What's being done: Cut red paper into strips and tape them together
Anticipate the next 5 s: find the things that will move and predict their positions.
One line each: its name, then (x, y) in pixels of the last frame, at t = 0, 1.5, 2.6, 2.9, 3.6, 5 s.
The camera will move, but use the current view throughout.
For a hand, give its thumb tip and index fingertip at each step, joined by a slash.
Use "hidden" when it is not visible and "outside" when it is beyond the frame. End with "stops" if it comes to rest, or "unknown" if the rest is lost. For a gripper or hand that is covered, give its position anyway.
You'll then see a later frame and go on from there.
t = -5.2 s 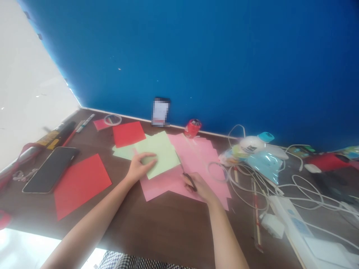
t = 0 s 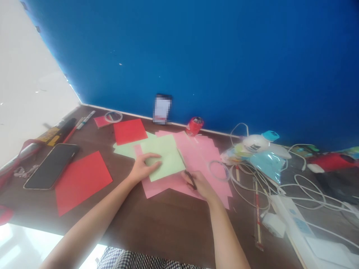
light green paper square: (162, 156) (163, 157) (162, 154) (159, 154) (155, 163) (114, 131)
black-handled scissors: (187, 172) (187, 172) (188, 170) (197, 163) (199, 161) (200, 165)
left hand: (160, 162)/(160, 158) (160, 162)/(160, 158) (156, 160)/(157, 156) (152, 159)/(154, 158) (152, 164)/(153, 165) (136, 145)/(127, 132)
right hand: (184, 174)/(192, 182) (181, 175)/(191, 183) (183, 175)/(190, 182) (191, 170)/(193, 170) (194, 168)/(206, 160) (188, 165)/(189, 165)

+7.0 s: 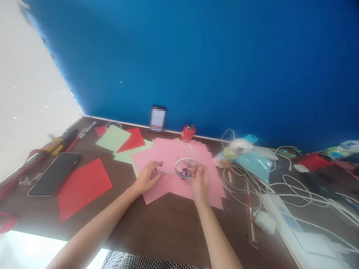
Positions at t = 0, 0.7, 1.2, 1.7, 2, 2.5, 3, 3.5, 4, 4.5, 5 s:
thin white tape roll: (186, 168) (174, 171) (182, 168) (171, 169) (170, 168) (169, 166) (168, 167) (171, 173) (168, 170) (160, 163) (155, 163)
left hand: (162, 172)/(164, 163) (164, 175)/(167, 174) (139, 155)/(143, 146) (157, 171)/(163, 167) (157, 170)/(162, 166) (158, 166)/(161, 160) (159, 167)/(161, 165) (162, 177)/(165, 179) (163, 178)/(165, 179) (160, 176)/(163, 174) (156, 173)/(163, 168)
right hand: (201, 166)/(196, 169) (187, 167)/(184, 167) (193, 164)/(188, 168) (185, 167)/(180, 168) (180, 172)/(184, 164) (180, 172)/(179, 169) (175, 176)/(176, 170) (180, 176)/(177, 171) (177, 178)/(173, 173) (175, 175)/(173, 175) (175, 173)/(174, 174)

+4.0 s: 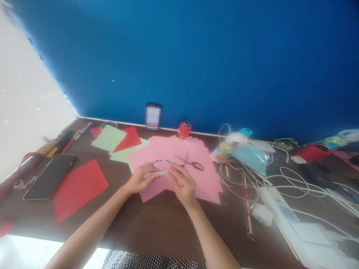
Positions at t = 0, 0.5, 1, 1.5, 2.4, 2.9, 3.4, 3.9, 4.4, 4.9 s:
black-handled scissors: (188, 163) (188, 163) (188, 163) (188, 163) (188, 163) (188, 163) (188, 163) (186, 162) (184, 164) (179, 169)
thin white tape roll: (162, 167) (154, 161) (150, 160) (147, 165) (138, 168) (137, 168) (137, 168) (141, 156) (143, 152) (142, 152)
left hand: (159, 175)/(161, 176) (156, 174)/(159, 171) (152, 171)/(159, 165) (147, 171)/(145, 176) (141, 178)/(143, 174) (141, 178)/(143, 175) (142, 175)/(143, 176) (150, 165)/(148, 166) (150, 164)/(149, 166) (146, 160)/(146, 166)
right hand: (172, 175)/(168, 169) (170, 172)/(169, 172) (171, 170)/(170, 171) (171, 170)/(170, 172) (169, 171)/(167, 173) (169, 171)/(167, 173) (169, 171)/(168, 172) (184, 169)/(193, 164) (189, 170)/(190, 169) (176, 175)/(181, 179)

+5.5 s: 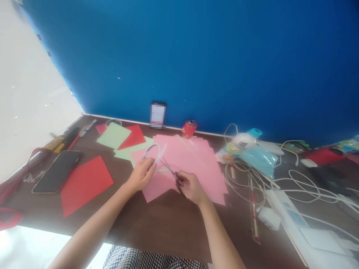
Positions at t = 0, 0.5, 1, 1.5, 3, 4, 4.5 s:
black-handled scissors: (174, 174) (173, 176) (171, 178) (170, 178) (171, 178) (191, 159) (190, 162)
thin white tape roll: (153, 154) (153, 156) (154, 158) (154, 157) (154, 159) (151, 155) (163, 167)
left hand: (154, 164)/(155, 169) (154, 165)/(153, 171) (155, 165)/(152, 173) (154, 164)/(152, 172) (154, 164)/(151, 172) (149, 160)/(149, 168) (156, 171)/(153, 179)
right hand: (173, 185)/(184, 185) (172, 187)/(184, 187) (170, 186)/(178, 192) (167, 186)/(178, 190) (169, 188)/(179, 191) (189, 168)/(193, 164) (182, 167)/(182, 163)

